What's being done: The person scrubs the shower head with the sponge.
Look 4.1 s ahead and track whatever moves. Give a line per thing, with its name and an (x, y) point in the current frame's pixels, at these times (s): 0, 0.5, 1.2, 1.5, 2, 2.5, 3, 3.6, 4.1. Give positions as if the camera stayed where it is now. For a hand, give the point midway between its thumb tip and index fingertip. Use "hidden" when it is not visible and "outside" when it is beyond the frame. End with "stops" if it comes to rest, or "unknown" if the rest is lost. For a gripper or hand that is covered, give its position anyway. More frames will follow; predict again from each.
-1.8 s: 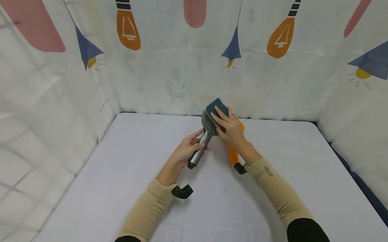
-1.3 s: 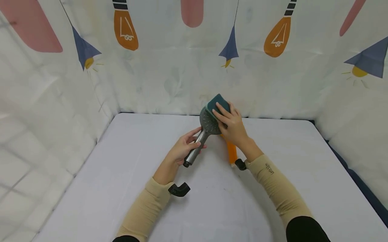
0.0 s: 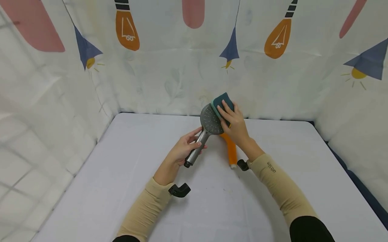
gray handheld shower head: (207, 132) (204, 129) (199, 128) (202, 126) (203, 127) (205, 128) (207, 130) (207, 130) (208, 133)
teal and green sponge: (222, 106) (214, 114) (209, 122) (230, 110) (220, 116) (218, 118) (229, 112) (225, 114) (228, 110)
left hand: (196, 136) (194, 133) (190, 131) (190, 131) (192, 131) (194, 133) (195, 134) (195, 134) (198, 137)
right hand: (213, 114) (207, 124) (204, 131) (220, 119) (214, 126) (212, 128) (220, 119) (217, 123) (219, 114)

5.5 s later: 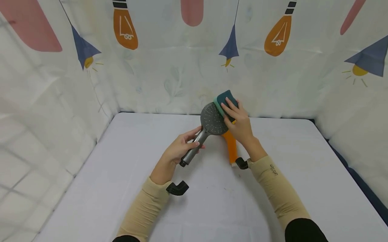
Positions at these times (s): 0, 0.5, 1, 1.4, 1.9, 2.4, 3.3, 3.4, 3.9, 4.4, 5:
teal and green sponge: (226, 104) (230, 106) (219, 104) (229, 107) (211, 116) (215, 117) (222, 120) (225, 120) (231, 119) stops
right hand: (218, 110) (223, 108) (210, 110) (220, 111) (203, 126) (208, 128) (216, 132) (218, 131) (224, 129) stops

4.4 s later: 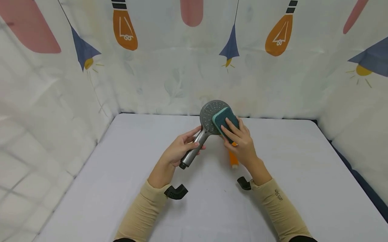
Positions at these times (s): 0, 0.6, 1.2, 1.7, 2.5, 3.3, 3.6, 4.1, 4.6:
gray handheld shower head: (207, 132) (207, 133) (208, 133) (211, 135) (213, 137) (214, 139) (212, 138) (208, 134) (207, 130)
teal and green sponge: (226, 123) (229, 122) (226, 123) (243, 116) (243, 117) (242, 119) (228, 124) (228, 123) (230, 121)
left hand: (196, 136) (195, 136) (196, 137) (199, 139) (201, 141) (203, 143) (201, 141) (197, 138) (195, 136)
right hand: (220, 132) (222, 131) (219, 133) (235, 125) (234, 125) (232, 126) (222, 132) stops

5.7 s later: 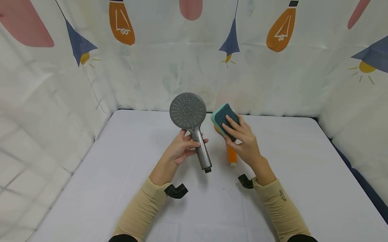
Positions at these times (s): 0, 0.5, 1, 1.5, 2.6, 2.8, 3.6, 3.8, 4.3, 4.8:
gray handheld shower head: (193, 128) (185, 126) (184, 124) (190, 127) (185, 123) (192, 125) (186, 124) (190, 126) (182, 123) (187, 126)
teal and green sponge: (226, 120) (217, 126) (210, 136) (208, 134) (219, 139) (216, 138) (212, 139) (209, 135) (212, 137) (206, 134)
left hand: (191, 133) (172, 119) (172, 121) (180, 123) (173, 119) (180, 121) (175, 121) (181, 124) (170, 120) (177, 125)
right hand: (220, 132) (213, 138) (204, 147) (201, 146) (216, 145) (213, 144) (206, 151) (202, 148) (205, 150) (199, 149)

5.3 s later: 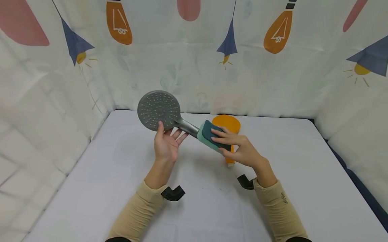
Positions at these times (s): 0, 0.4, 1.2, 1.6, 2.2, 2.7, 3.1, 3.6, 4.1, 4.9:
gray handheld shower head: (175, 120) (191, 128) (191, 128) (171, 119) (183, 122) (185, 124) (183, 123) (178, 121) (187, 125) (172, 120)
teal and green sponge: (214, 136) (209, 136) (208, 135) (209, 140) (209, 135) (207, 140) (210, 137) (211, 141) (210, 135) (215, 137)
left hand: (156, 118) (174, 123) (174, 122) (151, 115) (166, 117) (166, 118) (163, 118) (156, 116) (167, 119) (156, 116)
right hand: (210, 147) (206, 146) (202, 145) (205, 152) (204, 146) (204, 152) (205, 149) (207, 152) (205, 146) (211, 148)

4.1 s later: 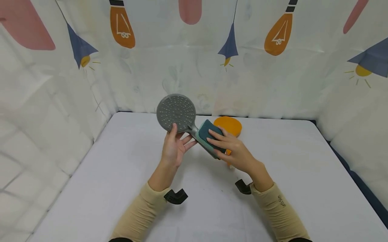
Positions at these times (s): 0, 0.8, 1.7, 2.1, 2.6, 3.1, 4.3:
gray handheld shower head: (189, 126) (174, 121) (177, 123) (194, 132) (182, 126) (180, 122) (173, 123)
left hand: (169, 120) (158, 117) (161, 121) (181, 128) (174, 124) (177, 125) (168, 122)

